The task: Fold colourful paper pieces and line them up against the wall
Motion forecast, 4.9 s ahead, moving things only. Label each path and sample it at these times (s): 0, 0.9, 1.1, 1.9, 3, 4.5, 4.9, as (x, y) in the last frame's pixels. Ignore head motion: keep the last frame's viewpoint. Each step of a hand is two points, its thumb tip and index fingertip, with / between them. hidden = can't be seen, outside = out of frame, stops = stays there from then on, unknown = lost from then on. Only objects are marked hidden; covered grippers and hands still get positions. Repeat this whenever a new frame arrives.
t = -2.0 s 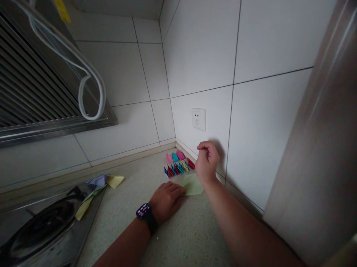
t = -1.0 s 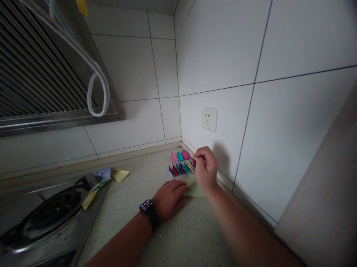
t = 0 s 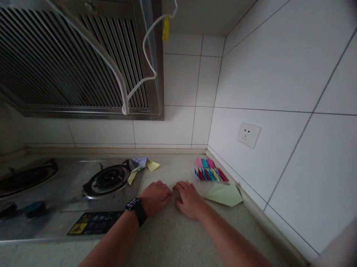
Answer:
folded yellow paper piece: (132, 178) (135, 174) (136, 174) (177, 185) (179, 187) (183, 189) (185, 189)
left hand: (171, 196)/(172, 197) (145, 177)/(145, 172) (137, 179)/(135, 175) (175, 187)/(175, 184) (179, 188)/(178, 188) (180, 190)/(181, 181) (181, 190)/(183, 184)
right hand: (178, 200)/(174, 191) (178, 197)/(174, 193) (178, 198)/(174, 193) (180, 187)/(180, 175) (181, 189)/(181, 188) (184, 188)/(183, 188) (184, 188)/(184, 188)

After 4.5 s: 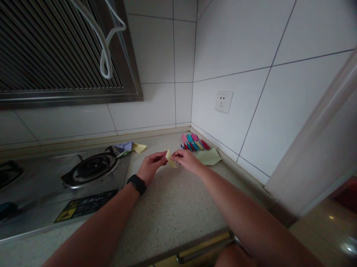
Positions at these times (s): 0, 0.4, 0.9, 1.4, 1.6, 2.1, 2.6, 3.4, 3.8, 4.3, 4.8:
left hand: (167, 160)/(168, 153) (168, 159)/(170, 155) (168, 159)/(169, 156) (171, 163)/(170, 162) (172, 164)/(169, 162) (169, 162)/(167, 160) (170, 163)/(169, 162) (169, 160)/(169, 160) (170, 162)/(171, 164) (171, 164)/(172, 168) (171, 164)/(171, 170)
right hand: (171, 158)/(171, 159) (171, 157)/(171, 159) (171, 160)/(171, 162) (171, 164)/(169, 164) (171, 166)/(169, 166) (170, 164)/(170, 164) (171, 160)/(171, 163) (171, 161)/(172, 162) (172, 162)/(173, 164) (172, 165)/(173, 167) (171, 161)/(174, 164)

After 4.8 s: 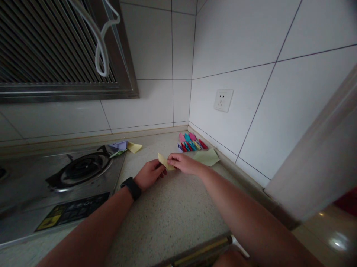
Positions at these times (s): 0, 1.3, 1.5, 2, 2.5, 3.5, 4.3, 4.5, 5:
left hand: (167, 165)/(167, 171) (165, 169)/(163, 172) (166, 165)/(163, 169) (163, 163)/(161, 165) (162, 162)/(161, 163) (163, 162)/(161, 165) (163, 161)/(161, 166) stops

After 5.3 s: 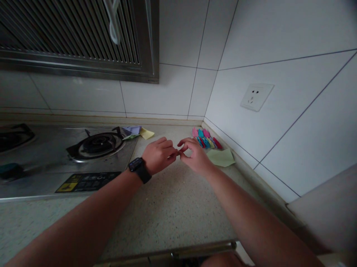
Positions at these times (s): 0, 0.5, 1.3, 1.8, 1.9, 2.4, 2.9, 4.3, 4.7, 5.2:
left hand: (176, 153)/(175, 156) (175, 151)/(174, 147) (175, 150)/(173, 152) (174, 150)/(175, 150) (174, 151)/(175, 151) (175, 153)/(175, 155) (174, 154)/(177, 150) (177, 153)/(177, 154) (177, 152)/(179, 153) (175, 152)/(177, 151)
right hand: (180, 153)/(182, 154) (182, 150)/(181, 146) (181, 151)/(179, 150) (181, 150)/(180, 151) (181, 150)/(180, 151) (180, 152)/(179, 154) (182, 150)/(180, 150) (180, 154)/(180, 154) (181, 151)/(181, 152) (182, 152)/(182, 150)

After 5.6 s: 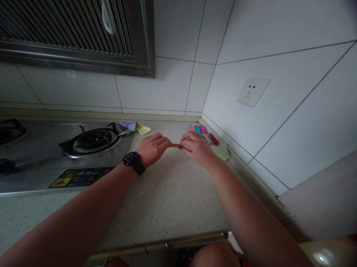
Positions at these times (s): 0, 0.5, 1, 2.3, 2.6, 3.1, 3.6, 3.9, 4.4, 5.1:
folded yellow paper piece: (175, 145) (176, 148) (176, 150) (176, 146) (175, 144) (175, 142) (176, 141) (176, 143) (173, 143) (175, 131)
left hand: (169, 147)/(171, 146) (174, 150)/(174, 149) (173, 150)/(176, 151) (172, 150)/(175, 147) (168, 146)/(171, 145) (166, 144)/(168, 141) (167, 143)/(166, 140) (165, 141)/(166, 141) (163, 139)/(163, 139) (163, 140)/(166, 138)
right hand: (181, 147)/(180, 148) (178, 150)/(178, 151) (179, 152)/(177, 152) (181, 149)/(181, 148) (184, 146)/(183, 147) (184, 145)/(184, 143) (185, 145)/(184, 143) (185, 145)/(185, 146) (185, 146)/(185, 147) (189, 141)/(188, 143)

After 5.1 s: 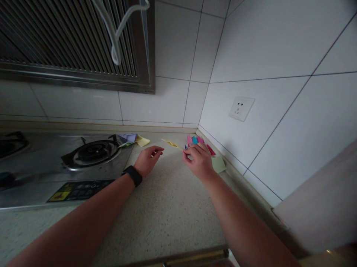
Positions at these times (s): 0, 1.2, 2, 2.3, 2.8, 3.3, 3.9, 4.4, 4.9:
folded yellow paper piece: (173, 144) (182, 149) stops
left hand: (161, 151)/(165, 150) (168, 167)/(171, 168) stops
right hand: (186, 153)/(185, 155) (185, 153)/(188, 154) (186, 152)/(189, 154) (186, 152)/(189, 154) (186, 153)/(189, 154) (187, 152)/(189, 155) (187, 152)/(189, 155) (186, 154)/(189, 155) (175, 162)/(177, 162)

